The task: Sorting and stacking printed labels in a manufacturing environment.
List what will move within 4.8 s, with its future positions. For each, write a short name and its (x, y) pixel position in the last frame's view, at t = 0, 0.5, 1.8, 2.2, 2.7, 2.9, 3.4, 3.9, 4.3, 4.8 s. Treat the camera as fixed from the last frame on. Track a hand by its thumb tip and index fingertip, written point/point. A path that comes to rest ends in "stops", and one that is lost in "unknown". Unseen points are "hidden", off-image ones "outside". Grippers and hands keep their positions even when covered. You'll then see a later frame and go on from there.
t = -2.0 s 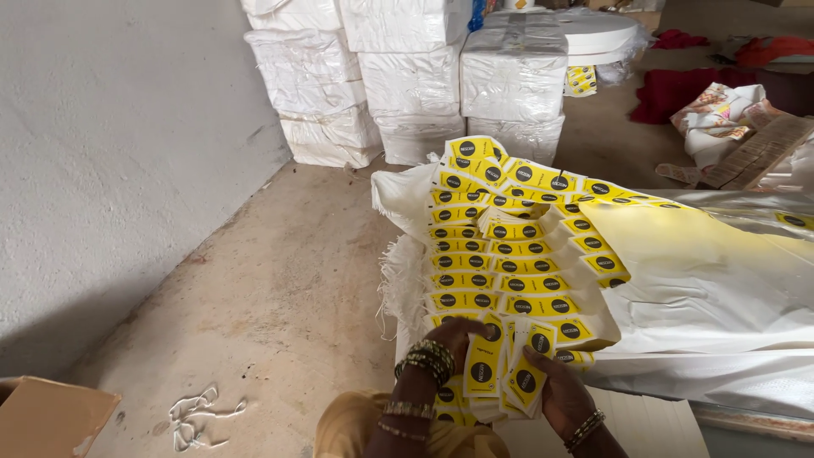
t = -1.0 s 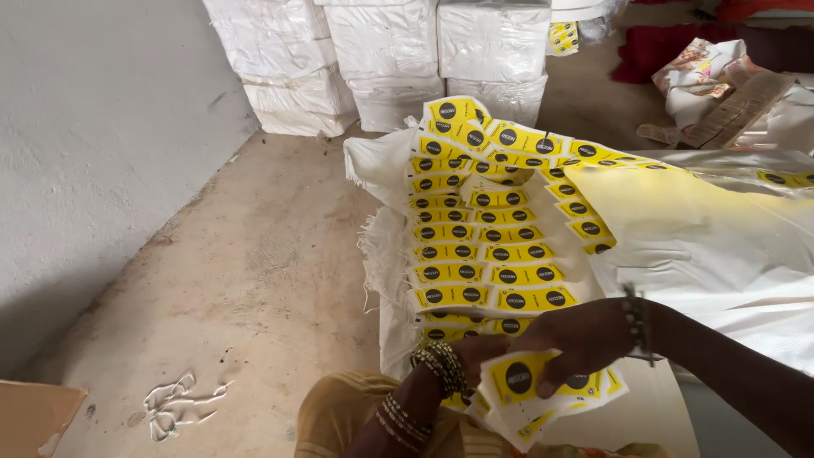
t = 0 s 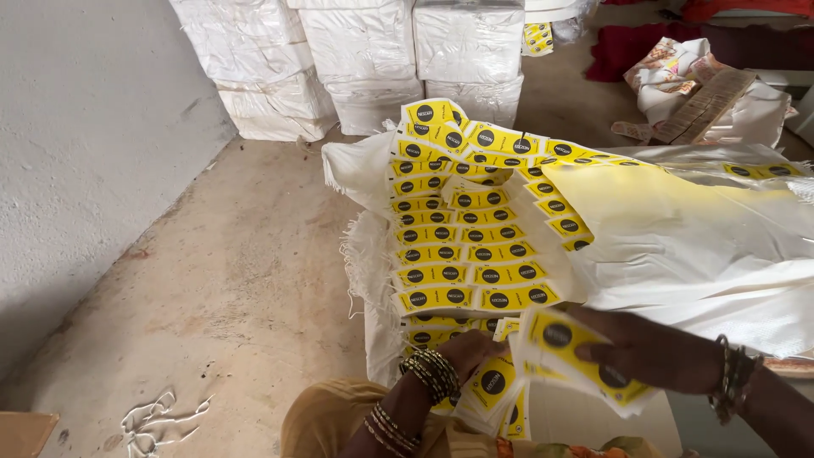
stack of yellow Nescafe labels: (496, 379) (510, 380) (501, 378) (479, 351) (484, 353) (483, 348) (492, 362) stops
small bunch of yellow Nescafe labels: (582, 356) (578, 336) (564, 344) (599, 374) (581, 364) (582, 389) (596, 408) stops
left hand: (507, 352)/(506, 356) (523, 362)/(519, 356) (517, 349)/(514, 368) (488, 316)/(492, 337) (494, 317)/(485, 345) (490, 312)/(497, 332) (505, 330)/(513, 337) (514, 339)/(499, 359) (513, 336)/(505, 354) (513, 335)/(505, 347)
right hand: (577, 353)/(567, 313) (567, 329)/(555, 323) (564, 333)/(560, 326) (605, 361)/(595, 358) (596, 385)/(595, 369) (595, 405)/(605, 394) (535, 317)/(530, 313) (523, 325)/(528, 320) (526, 316)/(533, 316) (527, 308)/(534, 317)

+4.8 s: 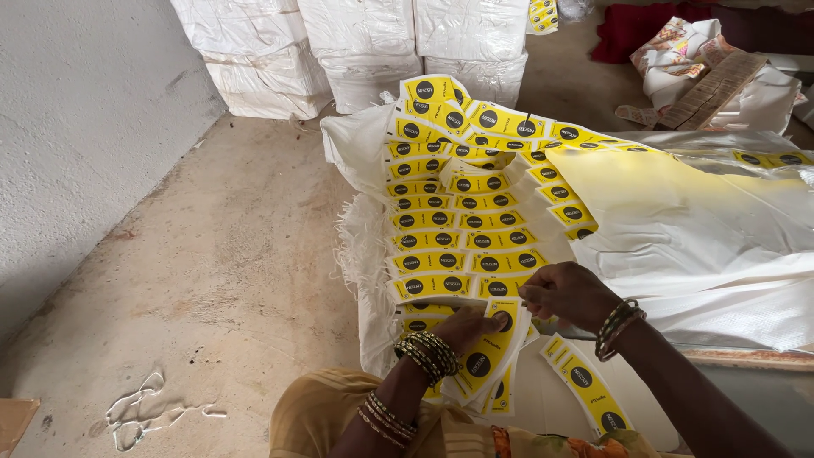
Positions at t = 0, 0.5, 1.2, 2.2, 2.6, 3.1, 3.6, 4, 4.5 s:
stack of yellow Nescafe labels: (491, 346) (493, 345) (469, 345) (475, 355) (481, 346) (489, 351) (503, 417) (517, 417) (342, 377)
small bunch of yellow Nescafe labels: (589, 388) (589, 388) (589, 388) (589, 388) (585, 390) (582, 381) (512, 375) (551, 374) hidden
left hand: (507, 318)/(499, 330) (502, 305)/(511, 323) (434, 269)/(476, 278) (423, 274)/(465, 277) (487, 311)/(488, 313) (496, 317)/(498, 319) (501, 301)/(530, 320) (546, 387)/(543, 351) (293, 429)/(274, 374)
right hand: (522, 290)/(529, 300) (516, 297)/(517, 292) (550, 330)/(554, 324) (511, 337)/(514, 336) (566, 378)/(597, 374) (579, 407)/(604, 383) (542, 385)/(523, 357) (553, 387)/(526, 315) (381, 399)/(391, 345)

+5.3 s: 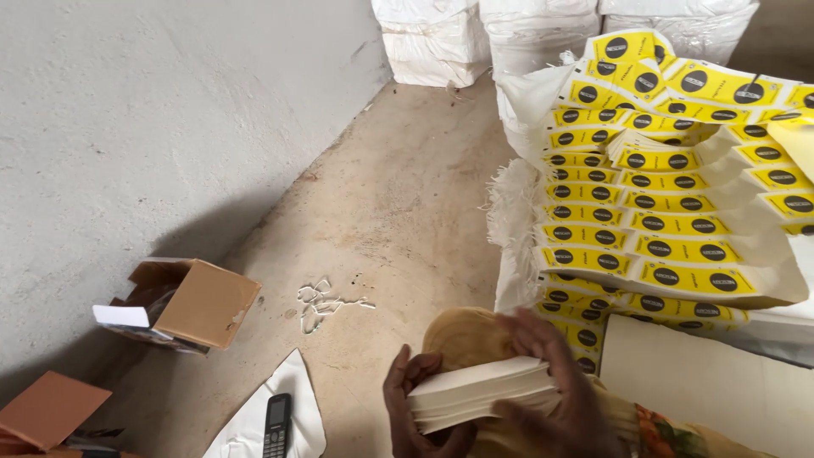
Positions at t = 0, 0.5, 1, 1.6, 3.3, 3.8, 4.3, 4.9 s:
stack of yellow Nescafe labels: (483, 392) (483, 383) (481, 376) (486, 379) (608, 402) (643, 388) (622, 393) (487, 360)
left hand: (470, 412)/(402, 351) (454, 403)/(432, 357) (459, 400)/(441, 364) (453, 398)/(433, 343) unknown
right hand: (505, 396)/(527, 307) (524, 396)/(511, 343) (524, 394)/(516, 339) (511, 391)/(509, 325) (678, 403)/(615, 371) (745, 390)/(643, 369) (798, 363)/(696, 349) (516, 375)/(507, 323)

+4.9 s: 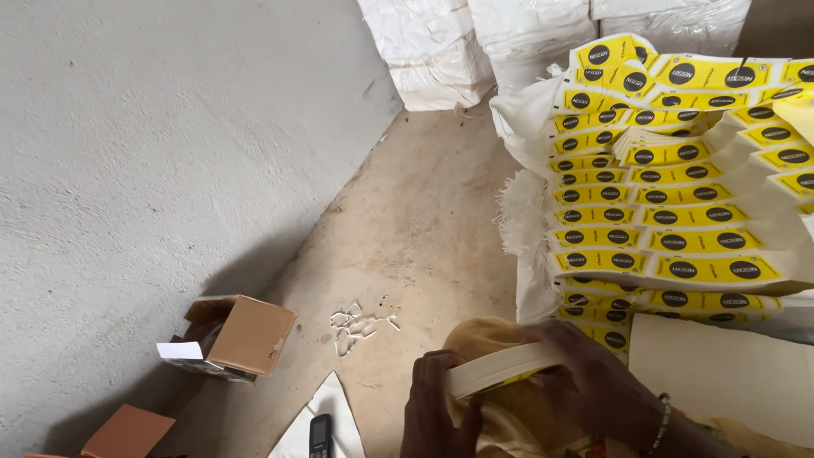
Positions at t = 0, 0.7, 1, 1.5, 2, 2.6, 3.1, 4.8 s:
stack of yellow Nescafe labels: (504, 369) (500, 384) (511, 357) (514, 366) (512, 366) (516, 362) (512, 379) (493, 397)
left hand: (477, 398)/(460, 361) (480, 429)/(470, 391) unknown
right hand: (534, 383)/(521, 331) (535, 385)/(530, 351) (542, 379)/(542, 353) (553, 373)/(545, 330) (555, 404)/(536, 371) (568, 312)/(575, 291) (539, 416)/(530, 358) (542, 408)/(537, 338)

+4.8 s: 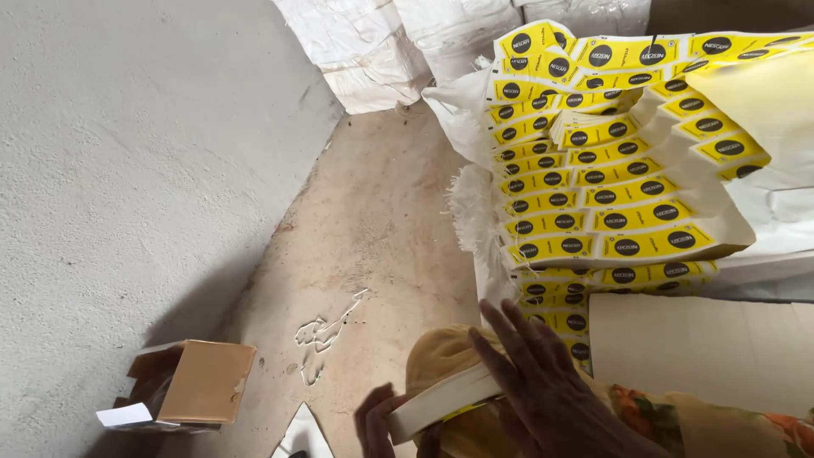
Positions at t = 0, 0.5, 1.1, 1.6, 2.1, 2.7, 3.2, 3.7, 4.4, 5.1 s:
stack of yellow Nescafe labels: (452, 399) (432, 377) (470, 382) (460, 392) (562, 367) outside outside hidden hidden hidden
right hand: (496, 403)/(480, 335) (482, 374)/(471, 332) (504, 400)/(491, 348) (498, 407)/(482, 344) (619, 396)/(601, 359) outside outside outside outside (800, 177)/outside

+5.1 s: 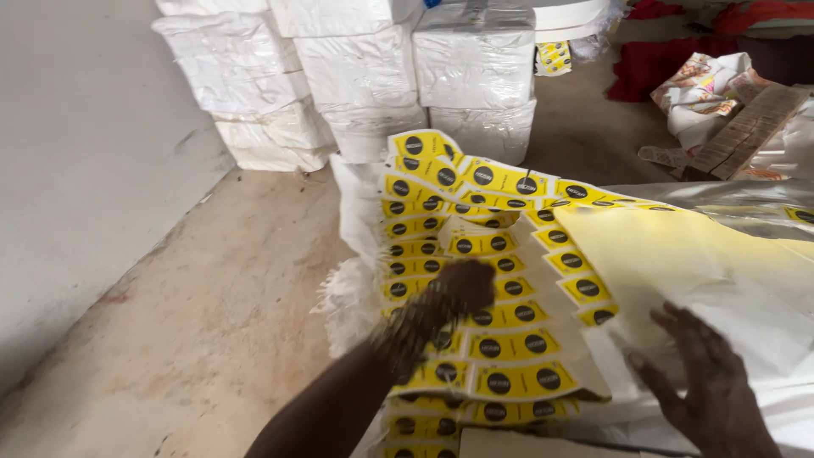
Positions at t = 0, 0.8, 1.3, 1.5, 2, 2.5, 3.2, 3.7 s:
thin stack of yellow Nescafe labels: (478, 239) (483, 209) (464, 190) (419, 215) outside outside outside outside
left hand: (491, 289)/(486, 285) (482, 224)/(484, 217) (475, 212)/(470, 210) (456, 223)/(430, 227) outside outside outside outside
right hand: (644, 362)/(660, 316) (630, 358)/(638, 317) (627, 358)/(635, 316) (629, 364)/(637, 321) outside outside outside outside

